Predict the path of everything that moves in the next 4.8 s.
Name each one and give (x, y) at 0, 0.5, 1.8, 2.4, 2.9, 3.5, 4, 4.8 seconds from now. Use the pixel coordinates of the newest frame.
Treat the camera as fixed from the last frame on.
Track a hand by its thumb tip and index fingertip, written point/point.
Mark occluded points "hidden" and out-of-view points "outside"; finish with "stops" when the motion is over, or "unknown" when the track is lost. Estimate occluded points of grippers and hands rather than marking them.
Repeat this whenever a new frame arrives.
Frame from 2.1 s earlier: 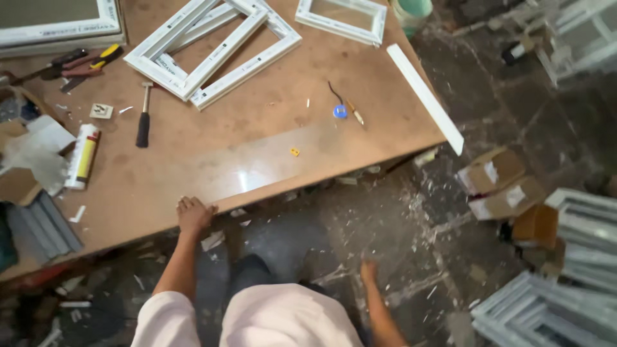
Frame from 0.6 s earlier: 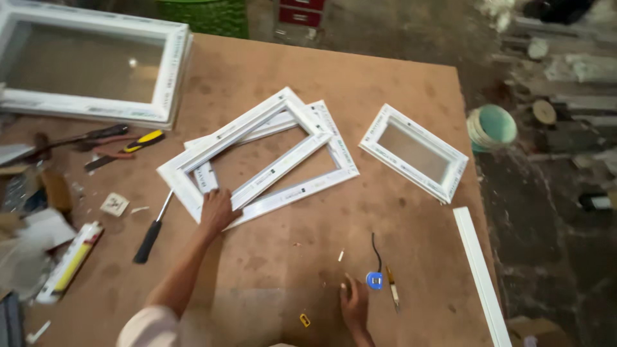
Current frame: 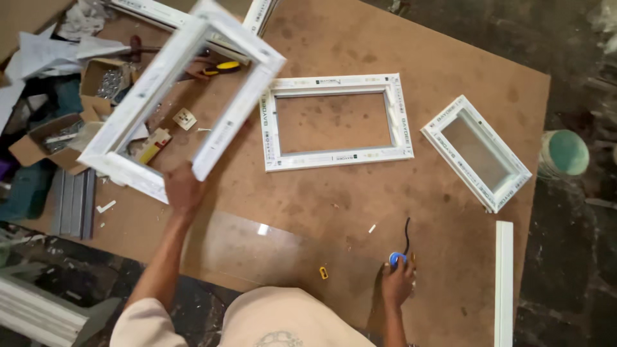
white rectangular window frame: (183, 101) (146, 101) (147, 118) stops
blue tape measure: (397, 259) (388, 245) (395, 177) (399, 142) (413, 136) (413, 136) stops
short white pencil: hidden hidden (395, 183) (402, 145) (418, 138) stops
left hand: (205, 176)/(193, 167) (189, 155)/(172, 148) (279, 158)/(280, 163) (280, 153)/(281, 156) (280, 152)/(281, 155) (281, 151)/(280, 155) (279, 153)/(278, 157) (277, 154)/(276, 158)
right hand: (385, 260)/(402, 253) (377, 240)/(393, 243) (385, 183)/(385, 180) (391, 148)/(394, 147) (405, 142)/(411, 140) stops

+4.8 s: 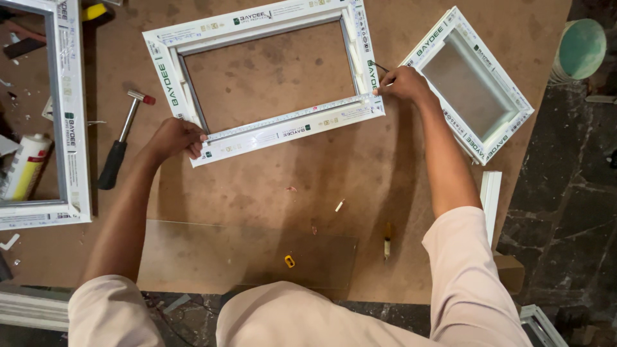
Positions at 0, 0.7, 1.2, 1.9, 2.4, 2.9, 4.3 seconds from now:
blue tape measure: (384, 91) (383, 92) (385, 97) (384, 145) (368, 200) (348, 161) (364, 127)
short white pencil: (389, 84) (389, 85) (390, 92) (392, 137) (376, 195) (359, 159) (375, 121)
left hand: (207, 136)/(207, 140) (207, 136)/(207, 140) (207, 137)/(210, 138) (212, 160)/(213, 159) (261, 208)/(257, 206) (209, 156)/(212, 158) (210, 167)/(211, 169)
right hand: (372, 95)/(381, 87) (374, 95)/(382, 88) (374, 102)/(381, 98) (377, 141)/(384, 134) (363, 198)/(367, 192) (345, 160)/(351, 156) (360, 128)/(367, 121)

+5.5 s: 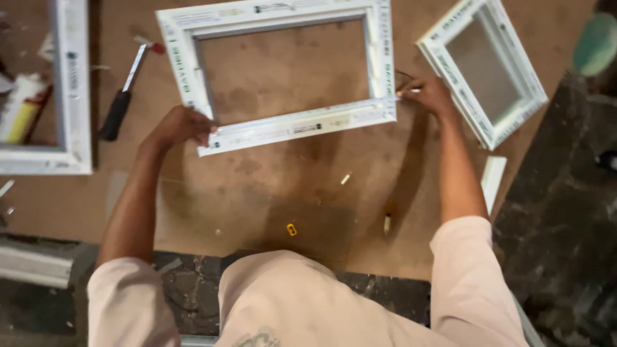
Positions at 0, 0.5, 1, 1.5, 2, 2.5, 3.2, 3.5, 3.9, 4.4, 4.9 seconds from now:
white rectangular window frame: (284, 69) (284, 69) (284, 69) (284, 69) (284, 69) (284, 69) (290, 62) (298, 73) (259, 107) stops
blue tape measure: (405, 94) (396, 95) (396, 95) (396, 95) (396, 94) (396, 95) (364, 225) (322, 259) (325, 283) stops
left hand: (216, 128)/(218, 130) (213, 129)/(215, 130) (215, 129)/(216, 130) (215, 129)/(217, 130) (215, 128)/(216, 130) (215, 128)/(217, 130) (237, 140)/(233, 119) (277, 135)/(259, 106) (249, 213)/(211, 192) (273, 218)/(237, 198) (278, 215)/(247, 198)
right hand: (395, 94)/(397, 88) (384, 97)/(394, 93) (383, 97)/(394, 92) (383, 98)/(394, 92) (383, 98)/(393, 91) (383, 98)/(392, 91) (383, 212)/(375, 207) (316, 252)/(313, 243) (321, 276)/(319, 267) (324, 284)/(327, 265) (314, 291)/(324, 262)

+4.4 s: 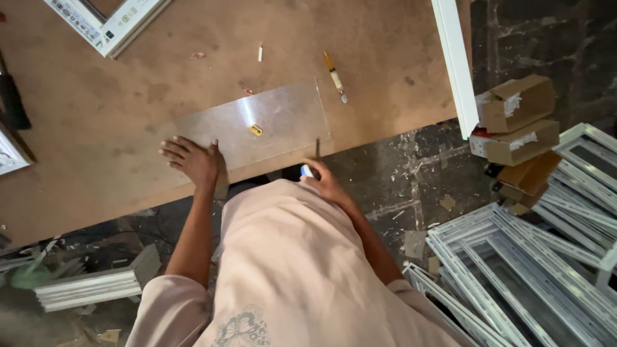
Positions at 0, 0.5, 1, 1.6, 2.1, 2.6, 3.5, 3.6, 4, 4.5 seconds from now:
blue tape measure: (308, 173) (305, 175) (273, 172) (228, 198) (189, 187) (197, 210) (188, 153) (187, 147) (167, 137) (143, 148)
yellow pencil sharpener: (255, 130) (255, 130) (255, 130) (240, 127) (179, 103) stops
left hand: (218, 135)/(168, 130) (219, 129)/(174, 124) (281, 169)/(276, 156) (241, 204)/(235, 186) (200, 187)/(198, 174) (206, 207)/(195, 195) (204, 147)/(199, 140) (201, 138)/(197, 133) (180, 128)/(170, 127) (153, 145)/(145, 142)
right hand: (301, 175)/(300, 158) (296, 187)/(299, 159) (272, 186)/(262, 163) (221, 125)/(228, 109) (203, 157)/(216, 123) (229, 149)/(240, 118) (308, 81)/(314, 82) (310, 77)/(315, 77) (308, 72)/(315, 72) (316, 69)/(320, 72)

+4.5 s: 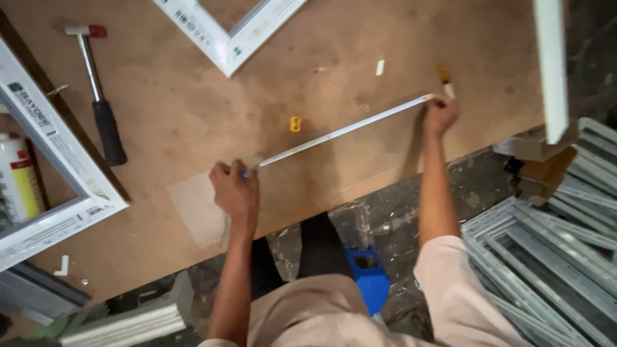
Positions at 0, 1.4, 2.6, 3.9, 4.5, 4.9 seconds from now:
blue tape measure: (243, 174) (231, 181) (228, 187) stops
short white pencil: hidden (317, 159) (296, 166) (291, 170) stops
left hand: (253, 171)/(245, 168) (245, 176)/(238, 173) stops
right hand: (429, 80)/(436, 83) (317, 167)/(318, 155) (297, 168)/(297, 162) (288, 168)/(288, 164) stops

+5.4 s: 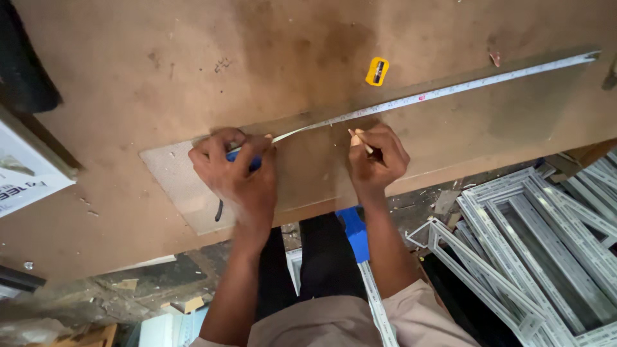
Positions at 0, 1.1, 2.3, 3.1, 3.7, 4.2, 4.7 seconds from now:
blue tape measure: (245, 158) (268, 215) (272, 223) stops
short white pencil: (361, 141) (357, 246) (356, 204) (356, 201) (350, 202) (350, 203) (356, 207)
left hand: (271, 144)/(267, 147) (289, 209)/(289, 203) (289, 207)/(290, 209) stops
right hand: (359, 135)/(360, 135) (351, 245)/(357, 245) (350, 198)/(354, 198) (351, 196)/(355, 197) (345, 196)/(348, 196) (345, 197)/(347, 197) (351, 201)/(356, 203)

